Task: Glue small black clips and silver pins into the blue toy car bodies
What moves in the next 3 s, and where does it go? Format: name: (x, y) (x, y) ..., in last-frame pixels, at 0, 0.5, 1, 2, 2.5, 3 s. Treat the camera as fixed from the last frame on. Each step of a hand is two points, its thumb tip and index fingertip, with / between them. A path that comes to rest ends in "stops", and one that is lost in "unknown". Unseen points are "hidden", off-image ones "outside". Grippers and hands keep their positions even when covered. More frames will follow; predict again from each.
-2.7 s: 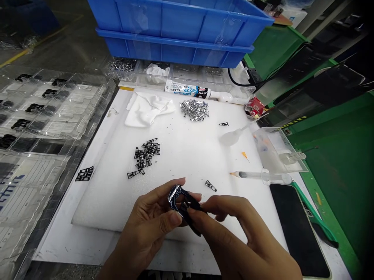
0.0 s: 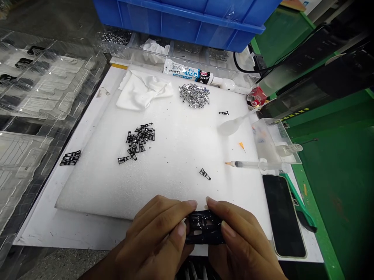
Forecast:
dark blue toy car body: (204, 227) (204, 225) (196, 208) (189, 201) (183, 196) (184, 194)
left hand: (180, 219)/(200, 220) (183, 223)/(207, 221) (200, 228)/(199, 188) (192, 214)/(199, 183) (191, 209)/(191, 176) (189, 209)/(191, 175)

